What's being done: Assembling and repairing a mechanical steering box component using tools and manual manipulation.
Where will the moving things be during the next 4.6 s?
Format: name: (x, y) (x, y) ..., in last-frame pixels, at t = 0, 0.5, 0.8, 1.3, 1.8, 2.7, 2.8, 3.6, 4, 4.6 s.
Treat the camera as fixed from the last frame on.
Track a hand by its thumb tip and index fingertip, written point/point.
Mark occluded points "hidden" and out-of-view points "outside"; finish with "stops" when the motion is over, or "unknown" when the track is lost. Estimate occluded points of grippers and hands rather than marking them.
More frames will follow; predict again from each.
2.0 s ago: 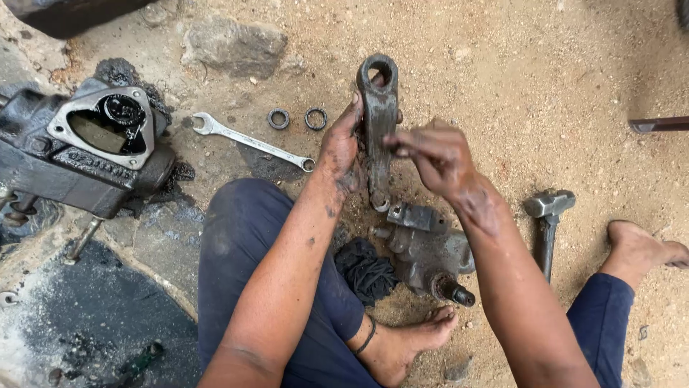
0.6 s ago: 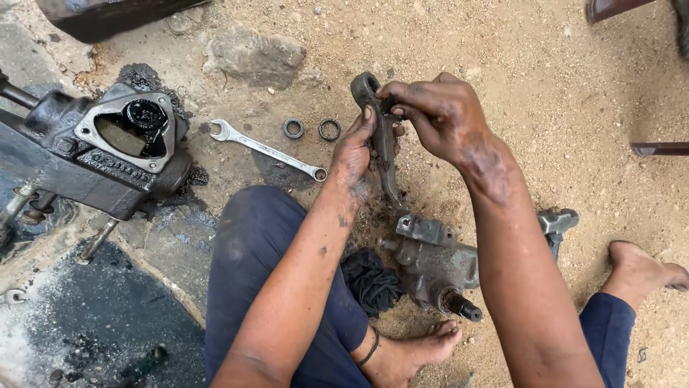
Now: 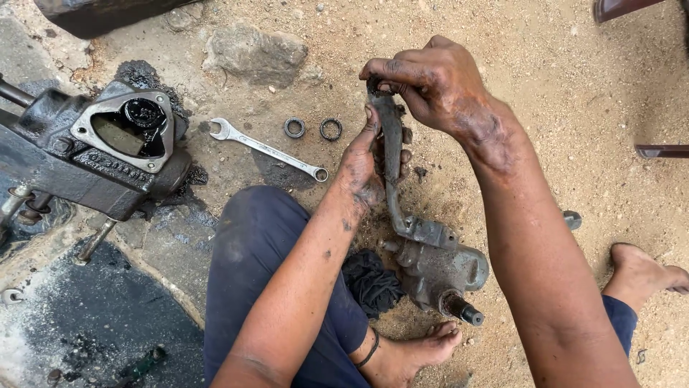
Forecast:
steel pitman arm: (391, 154) (388, 158) (392, 163) (393, 160) (395, 161) (396, 163) (393, 156) (410, 178) (405, 168) (417, 180)
greasy flat metal washer: (377, 84) (386, 110) (389, 109) (395, 107) (399, 109) (406, 113) hidden hidden hidden (436, 122)
left hand: (363, 108)/(398, 117) (369, 110)/(395, 120) (372, 118)/(390, 118) (372, 112)/(401, 127) (374, 111)/(403, 126) (378, 110)/(402, 123) (377, 108)/(401, 123) (410, 140)/(421, 145) (405, 130)/(415, 136) (399, 126)/(420, 129)
right hand: (394, 80)/(366, 74) (395, 103)/(375, 100) (413, 138)/(383, 132) (407, 99)/(388, 100) (414, 110)/(404, 112) (413, 122)/(402, 120) (407, 172)/(385, 163) (452, 159)/(456, 161) (426, 174)/(422, 179) (446, 123)/(439, 113)

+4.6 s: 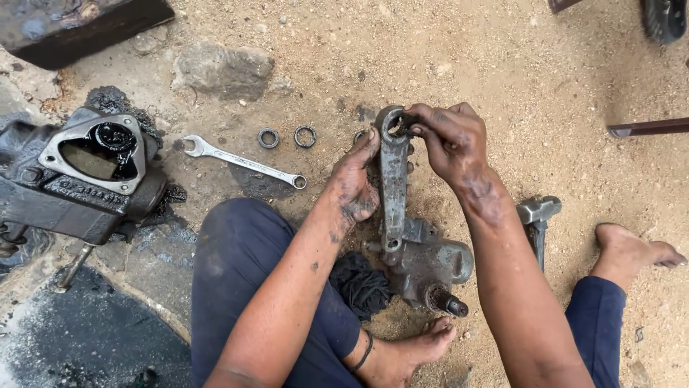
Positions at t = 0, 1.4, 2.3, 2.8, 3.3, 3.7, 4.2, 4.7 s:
steel pitman arm: (393, 181) (364, 166) (354, 164) (369, 182) (361, 178) (363, 178) (354, 175) (362, 176)
greasy flat metal washer: (405, 123) (382, 217) (378, 237) (401, 170) (384, 224) (383, 235) (379, 244) (392, 240)
left hand: (369, 129)/(392, 130) (330, 122)/(364, 124) (323, 123)/(342, 119) (371, 145)/(353, 113) (349, 129)/(360, 121) (355, 133)/(356, 119) (336, 129)/(332, 122) (338, 130)/(331, 124)
right hand: (415, 123)/(406, 114) (394, 212)/(387, 207) (383, 231)/(376, 223) (401, 164)/(398, 147) (386, 203)/(374, 197) (384, 231)/(375, 216) (379, 244)/(373, 241) (389, 241)/(385, 232)

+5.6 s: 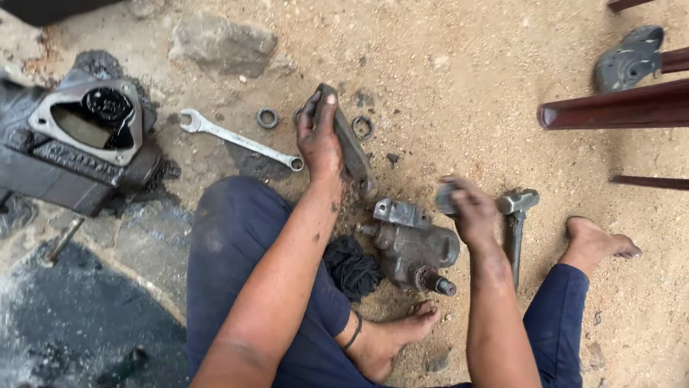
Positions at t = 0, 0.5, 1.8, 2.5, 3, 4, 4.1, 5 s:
steel pitman arm: (349, 142) (350, 125) (422, 134) (404, 162) (390, 171) (394, 172) (395, 168) (381, 159)
greasy flat metal washer: (448, 198) (428, 182) (439, 87) (435, 87) (442, 94) (456, 108) (455, 107) (481, 189)
left hand: (325, 108)/(318, 103) (342, 93)/(331, 86) (430, 165)/(430, 124) (393, 123)/(426, 109) (392, 122)/(422, 110) (399, 119)/(431, 116) (396, 118)/(430, 112) (373, 107)/(399, 99)
right hand: (432, 207)/(418, 195) (427, 186)/(426, 170) (442, 89)/(438, 69) (441, 88)/(435, 73) (434, 131)/(413, 125) (460, 99)/(457, 83) (458, 102)/(455, 85) (504, 187)/(502, 184)

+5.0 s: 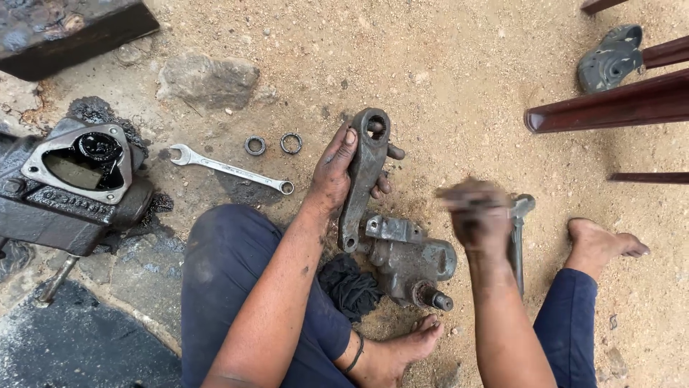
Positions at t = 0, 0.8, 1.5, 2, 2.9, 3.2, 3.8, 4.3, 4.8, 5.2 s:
steel pitman arm: (363, 178) (363, 178) (374, 182) (381, 180) (377, 170) (374, 162) (368, 174) (364, 171) stops
greasy flat metal washer: (463, 199) (446, 212) (446, 154) (414, 151) (409, 147) (392, 150) (381, 145) hidden hidden hidden
left hand: (350, 129)/(377, 119) (353, 130)/(378, 122) (371, 134)/(395, 118) (380, 132)/(404, 119) (362, 133)/(373, 108) (363, 139)/(363, 104) (344, 127)/(357, 117) (342, 125)/(371, 139) (334, 121)/(376, 125) (333, 121)/(368, 128)
right hand: (485, 196)/(482, 194) (430, 233)/(427, 234) (451, 156)/(453, 143) (417, 142)/(417, 128) (406, 140)/(411, 126) (389, 147)/(395, 129) (379, 147)/(378, 137) (374, 147)/(373, 150) (364, 181)/(358, 171) (379, 174)/(362, 166)

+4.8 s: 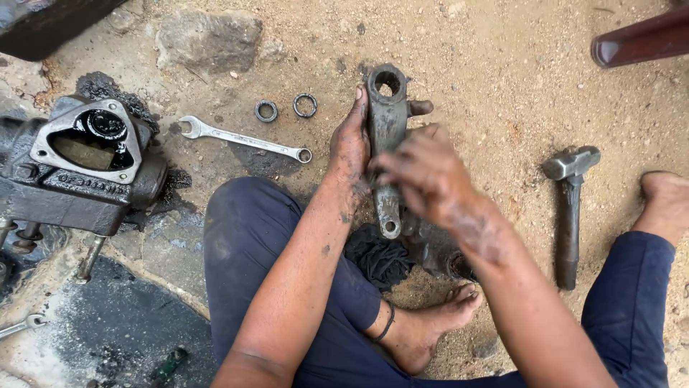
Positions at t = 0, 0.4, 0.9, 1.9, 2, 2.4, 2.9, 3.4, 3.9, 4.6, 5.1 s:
steel pitman arm: (388, 147) (391, 145) (381, 149) (396, 148) (396, 149) (398, 148) (391, 147) (398, 153) (400, 158) (396, 154) (405, 154)
greasy flat metal washer: hidden hidden (393, 194) (432, 170) (434, 117) (418, 189) (412, 123) (438, 106) (401, 112) (439, 99) (448, 68)
left hand: (355, 91)/(406, 92) (354, 91)/(396, 96) (343, 91)/(392, 96) (382, 103)/(374, 80) (389, 105)/(392, 97) (390, 103)/(393, 96) (378, 94)/(404, 100) (372, 98)/(405, 100) (372, 102)/(408, 119) (365, 99)/(409, 108) (378, 105)/(413, 124)
right hand: (392, 161)/(381, 153) (409, 152)/(386, 147) (406, 167)/(394, 162) (428, 162)/(424, 149) (426, 117)/(421, 112) (422, 178)/(412, 171) (413, 122)/(407, 115) (428, 100)/(436, 90) (412, 102)/(409, 101) (437, 89)/(439, 90) (433, 66)/(436, 59)

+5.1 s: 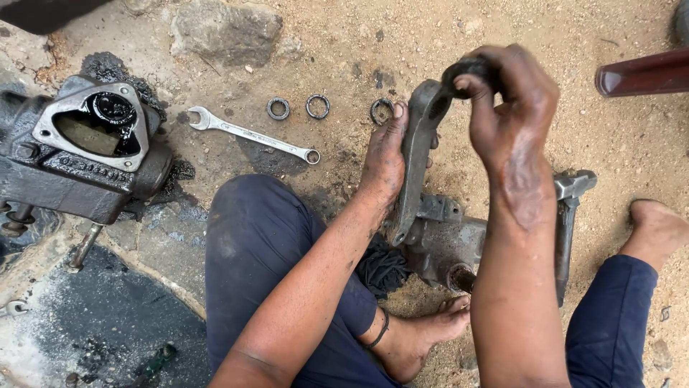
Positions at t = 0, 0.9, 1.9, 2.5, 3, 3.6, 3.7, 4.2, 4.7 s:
steel pitman arm: (416, 160) (441, 133) (414, 161) (415, 169) (410, 167) (403, 160) (400, 157) (390, 145) (385, 144)
greasy flat metal washer: (472, 78) (476, 94) (424, 147) (438, 182) (446, 202) (475, 223) (445, 227) (616, 271) (527, 245)
left hand: (394, 109)/(425, 130) (437, 152)/(444, 99) (407, 108)/(416, 99) (411, 114)/(425, 131) (407, 106)/(432, 123) (373, 102)/(398, 113) (369, 104)/(389, 114) (359, 96)/(375, 102) (358, 95)/(373, 103)
right hand: (457, 74)/(461, 67) (469, 86)/(465, 72) (423, 155)/(454, 151) (429, 188)/(410, 181) (447, 209)/(439, 196) (475, 218)/(482, 205) (453, 221)/(457, 211) (600, 265)/(603, 259) (509, 250)/(512, 243)

